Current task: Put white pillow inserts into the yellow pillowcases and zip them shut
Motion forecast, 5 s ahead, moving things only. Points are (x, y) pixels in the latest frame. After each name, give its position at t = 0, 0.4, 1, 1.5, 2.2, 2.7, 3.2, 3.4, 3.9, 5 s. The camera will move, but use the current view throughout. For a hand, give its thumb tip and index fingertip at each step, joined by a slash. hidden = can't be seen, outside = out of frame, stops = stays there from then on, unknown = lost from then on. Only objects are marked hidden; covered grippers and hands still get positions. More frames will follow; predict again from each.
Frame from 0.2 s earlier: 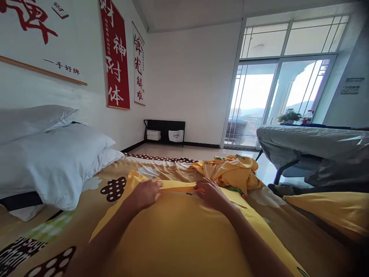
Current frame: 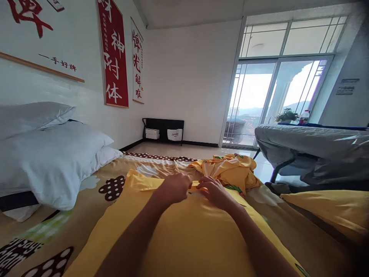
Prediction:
left hand: (183, 190)/(187, 193) (188, 196)/(192, 195) (184, 195)/(185, 197) (177, 197)/(181, 197) (177, 193)/(182, 194) (176, 196)/(182, 195) stops
right hand: (202, 191)/(197, 190) (223, 197)/(217, 196) (219, 200)/(220, 202) (208, 196)/(210, 200) (198, 202)/(192, 203) (197, 194)/(197, 198) (190, 193)/(191, 197) (193, 193)/(193, 197) (217, 195)/(219, 199) (254, 206)/(255, 210)

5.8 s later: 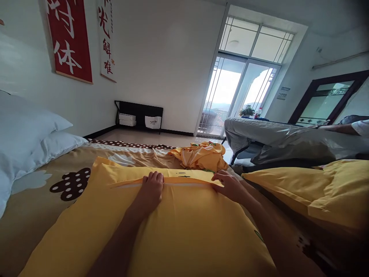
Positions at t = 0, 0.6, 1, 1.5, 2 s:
yellow pillow with rabbit print: (159, 223) (159, 224) (161, 225) (169, 229) (180, 232)
left hand: (157, 185)/(162, 186) (158, 184)/(162, 186) (148, 185)/(157, 175) (152, 193)/(149, 205) (147, 162)/(151, 154)
right hand: (214, 184)/(213, 182) (221, 186)/(218, 187) (222, 181)/(218, 180) (199, 195)/(193, 183) (209, 147)/(201, 142)

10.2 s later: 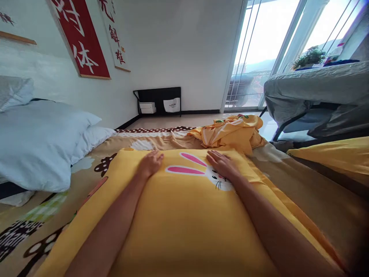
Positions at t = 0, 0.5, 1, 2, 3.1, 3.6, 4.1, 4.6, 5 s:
yellow pillow with rabbit print: (184, 209) (179, 202) (179, 204) (173, 205) (167, 192) stops
left hand: (166, 151)/(165, 150) (150, 154)/(149, 151) stops
right hand: (205, 152)/(203, 150) (221, 128)/(220, 121) (183, 183)/(179, 166) (290, 226)/(280, 224) (240, 144)/(243, 148) (244, 145)/(244, 146) (213, 152)/(210, 148) stops

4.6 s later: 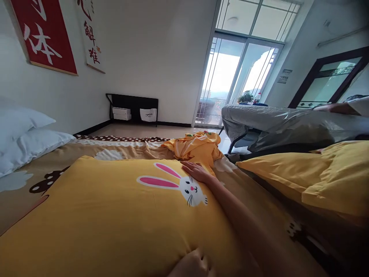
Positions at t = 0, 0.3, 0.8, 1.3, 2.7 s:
yellow pillow with rabbit print: (135, 215) (136, 214) (138, 214) (141, 216) (139, 253)
left hand: outside (220, 231)/(216, 223) (213, 225)/(215, 209) (147, 176)/(153, 169) (63, 231)/(86, 193)
right hand: (182, 166)/(180, 162) (183, 167)/(180, 163) (186, 166)/(183, 163) (174, 164)/(174, 163) (198, 207)/(192, 184)

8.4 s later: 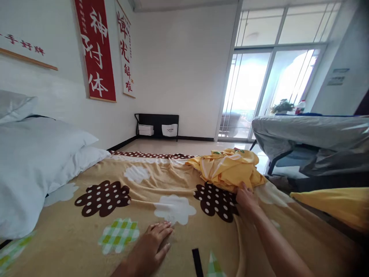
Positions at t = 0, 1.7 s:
crumpled yellow pillowcase: (231, 174) (159, 217)
right hand: (237, 194)/(234, 193) (182, 221)/(175, 217)

